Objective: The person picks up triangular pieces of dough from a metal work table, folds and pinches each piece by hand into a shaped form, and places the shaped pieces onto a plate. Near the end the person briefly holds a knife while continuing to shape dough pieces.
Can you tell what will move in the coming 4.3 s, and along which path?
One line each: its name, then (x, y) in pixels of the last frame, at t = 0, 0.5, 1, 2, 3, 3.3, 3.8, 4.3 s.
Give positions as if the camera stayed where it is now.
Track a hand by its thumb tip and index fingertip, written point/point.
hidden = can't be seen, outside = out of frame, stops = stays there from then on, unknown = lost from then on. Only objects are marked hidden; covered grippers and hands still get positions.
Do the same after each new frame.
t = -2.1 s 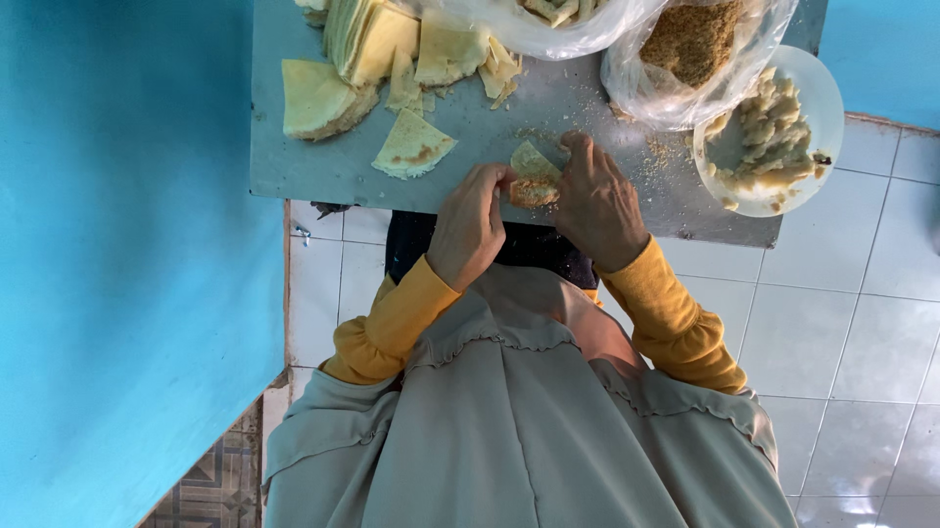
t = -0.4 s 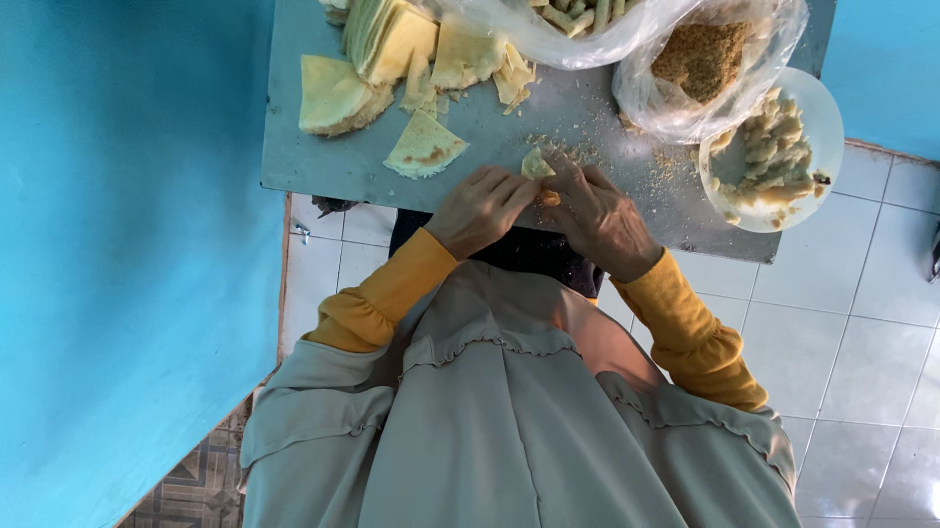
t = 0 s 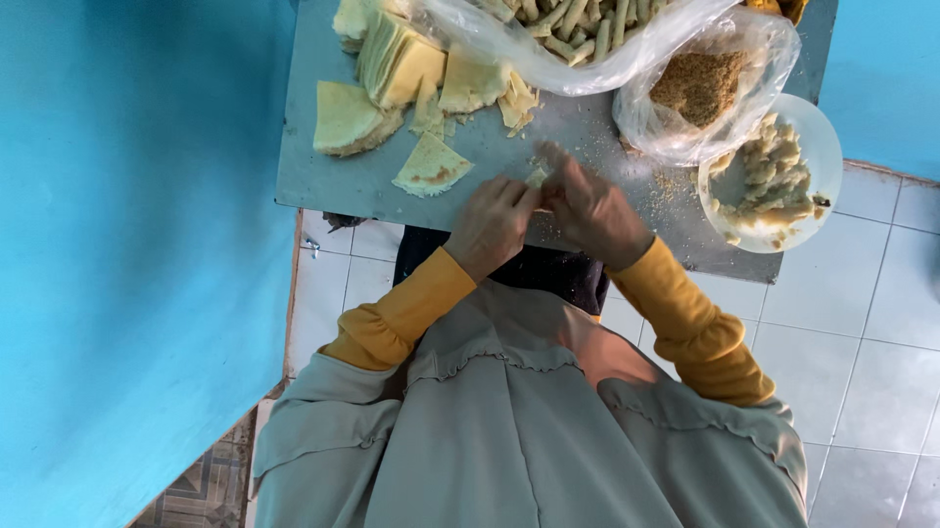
brown-spotted triangular dough wrapper: (430, 167) (430, 167) (430, 167) (430, 167) (430, 167) (430, 167) (441, 160) (497, 167)
left hand: (525, 214)/(533, 198) (527, 206)/(530, 191) (529, 208)/(528, 199) (529, 206)/(533, 194) (525, 203)/(526, 191) (530, 209)/(533, 176) (431, 169)/(411, 149) (483, 167)/(481, 149)
right hand: (545, 200)/(548, 141) (548, 200)/(544, 147) (555, 209)/(587, 151) (556, 202)/(555, 160) (552, 192)/(560, 137) (556, 209)/(554, 162) (543, 181)/(547, 116) (526, 183)/(520, 139)

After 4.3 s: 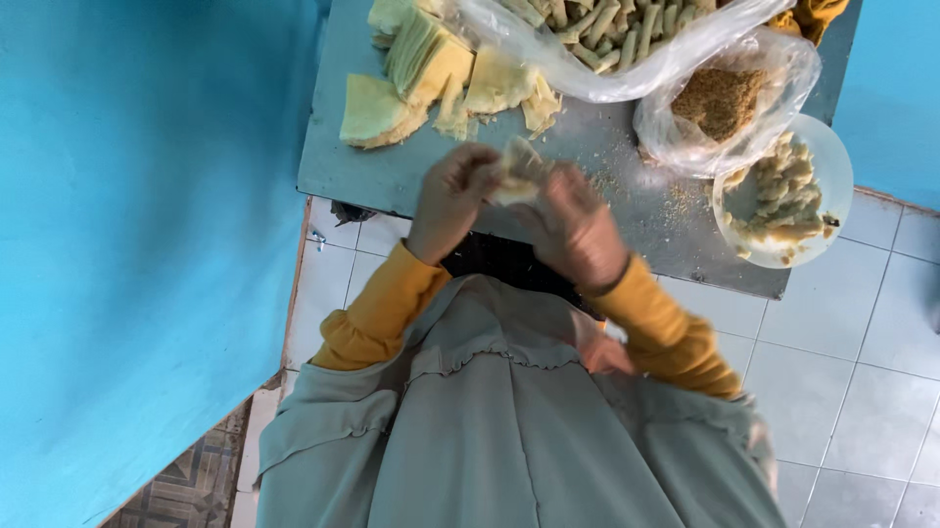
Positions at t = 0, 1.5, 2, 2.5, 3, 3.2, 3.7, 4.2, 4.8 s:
brown-spotted triangular dough wrapper: (515, 173) (544, 212) (544, 212) (544, 212) (526, 217) (528, 215) (523, 214) (518, 176) (538, 213)
left hand: (501, 172)/(500, 154) (518, 243)/(522, 226) (513, 253)/(520, 233) (506, 247)/(520, 233) (496, 245)/(513, 234) (502, 241)/(507, 230) (513, 226)/(498, 213) (513, 204)/(521, 189) (517, 243)/(517, 217)
right hand: (544, 190)/(542, 147) (678, 226)/(662, 197) (773, 218)/(753, 196) (773, 207)/(753, 197) (556, 223)/(531, 189) (566, 217)/(546, 192) (556, 211)/(544, 174) (558, 186)/(569, 120) (556, 227)/(537, 190)

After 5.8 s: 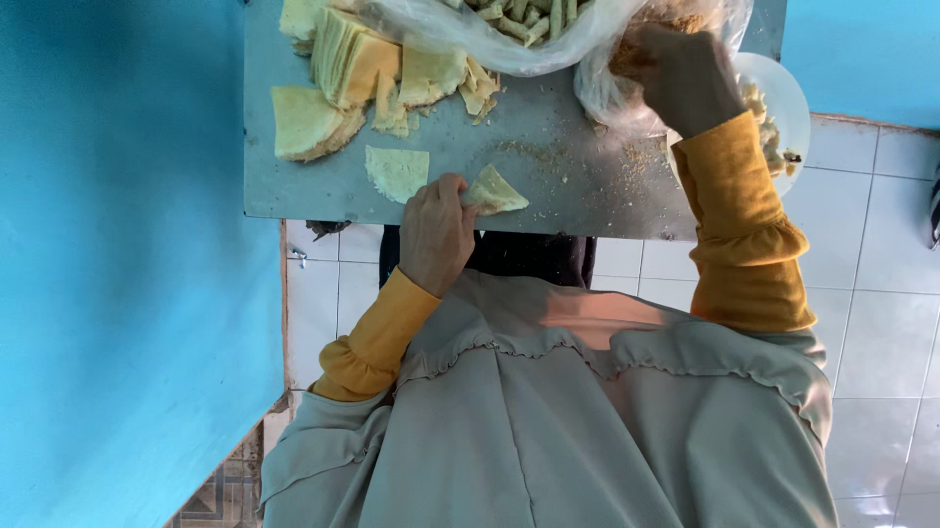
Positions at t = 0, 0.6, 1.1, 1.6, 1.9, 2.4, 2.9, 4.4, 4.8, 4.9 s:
brown-spotted triangular dough wrapper: (493, 192) (490, 194) (487, 192) (491, 189) (485, 185) (484, 180) (486, 180) (486, 173) stops
left hand: (479, 208)/(463, 188) (467, 200)/(451, 184) (460, 202)/(454, 190) (478, 219)/(481, 197) (468, 226)/(481, 198) (474, 200)/(476, 190) (477, 209)/(481, 191) (470, 203)/(478, 186) (477, 223)/(477, 182) (483, 211)/(484, 160)
right hand: (637, 64)/(637, 48) (582, 107)/(586, 98) (523, 205)/(516, 163) (519, 193)/(520, 140) (509, 202)/(508, 154) (497, 191)/(500, 127) (498, 204)/(501, 159) (500, 188)/(497, 131) (511, 209)/(499, 166) (508, 212)/(494, 162)

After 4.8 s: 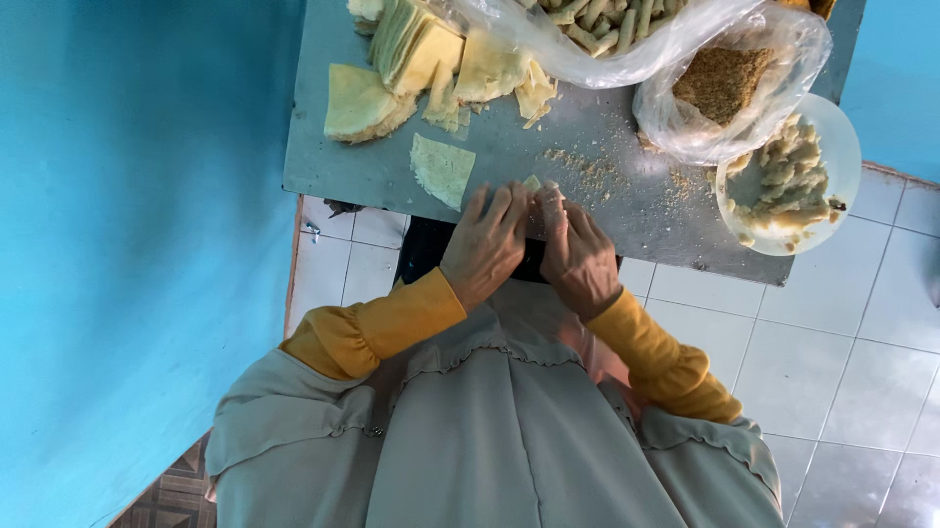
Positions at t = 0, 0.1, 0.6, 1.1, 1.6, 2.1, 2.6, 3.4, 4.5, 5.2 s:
brown-spotted triangular dough wrapper: (532, 189) (532, 183) (532, 157) hidden hidden hidden hidden hidden hidden hidden
pale triangular dough wrapper: (442, 167) (442, 167) (448, 170) (540, 182) (552, 181) (552, 204) (550, 208) (569, 178) (539, 217) (524, 195)
thin ragged dough wrapper: (445, 109) (445, 109) (445, 109) (445, 109) (445, 109) (445, 109) (445, 109) (439, 144) stops
left hand: (514, 234)/(520, 193) (521, 222)/(531, 172) (444, 154)/(436, 140) (523, 179)/(516, 164) (549, 213)/(540, 168) (543, 210)/(525, 171) (553, 220)/(531, 175) (444, 161)/(423, 125) (536, 244)/(541, 222) (512, 199)/(503, 178)
right hand: (551, 225)/(548, 182) (547, 227)/(542, 176) (556, 134)/(553, 81) (555, 186)/(613, 106) (571, 201)/(607, 140) (567, 202)/(599, 149) (564, 206)/(591, 161) (562, 190)/(572, 174) (775, 192)/(758, 177) (561, 203)/(605, 133)

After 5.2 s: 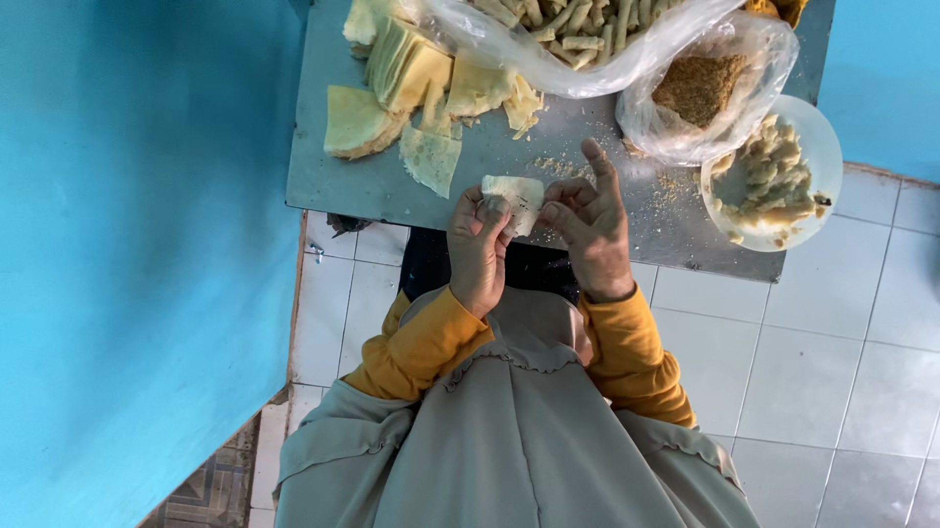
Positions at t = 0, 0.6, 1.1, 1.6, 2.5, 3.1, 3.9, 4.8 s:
yellowish dough wrapper piece: hidden hidden hidden hidden (465, 116) (506, 183) (429, 169) (413, 180)
small torn dough scrap: hidden hidden hidden hidden hidden (445, 122) (444, 125) (519, 179)
left hand: (504, 208)/(495, 188) (508, 231)/(488, 199) (510, 247)/(515, 226) (503, 250)/(522, 229) (446, 112)/(448, 117) (496, 188)/(500, 181) (423, 185)/(419, 162) (506, 172)/(511, 177)
right hand: (550, 210)/(589, 142) (553, 197)/(580, 121) (576, 207)/(537, 182) (565, 199)/(537, 167) (560, 171)/(561, 132) (534, 163)/(554, 96) (464, 132)/(455, 110) (536, 178)/(550, 104)

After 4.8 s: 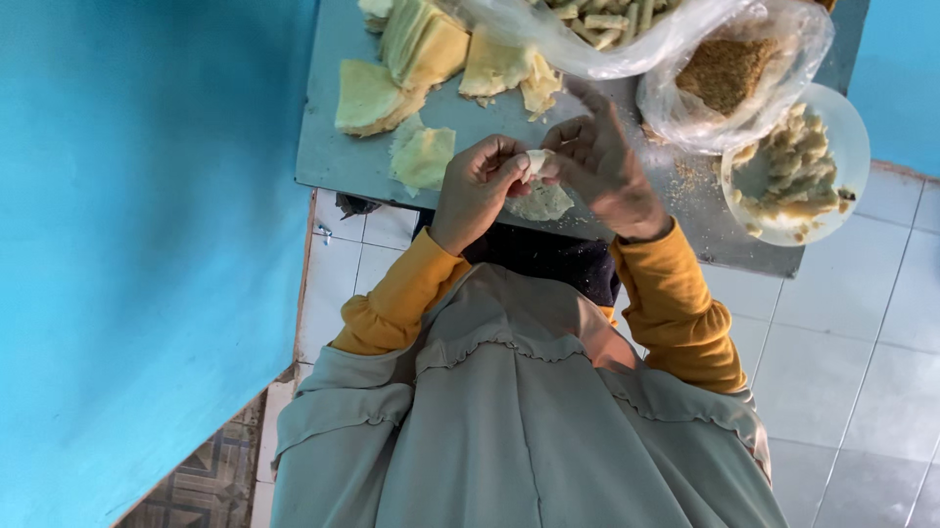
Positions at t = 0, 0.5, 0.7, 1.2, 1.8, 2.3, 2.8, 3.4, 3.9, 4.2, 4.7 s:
small torn dough scrap: (536, 164) (544, 191) (536, 205) (542, 206) (543, 198) (545, 206) (529, 216) (534, 189) (534, 202) stops
left hand: (523, 157)/(527, 162) (527, 193)/(528, 182) (528, 205)/(520, 190) (531, 229)/(524, 215) (535, 212)/(529, 197) (539, 196)/(536, 176) (532, 217)/(534, 196) (528, 190)/(522, 172) (525, 218)/(529, 201) (522, 224)/(526, 210) (515, 231)/(529, 216)
right hand: (554, 164)/(572, 86) (567, 198)/(580, 129) (558, 205)/(562, 141) (574, 205)/(579, 157) (547, 196)/(552, 155) (569, 196)/(575, 139) (549, 137)/(568, 70) (555, 199)/(572, 125) (554, 197)/(557, 131) (558, 207)/(565, 146) (678, 135)/(697, 106)

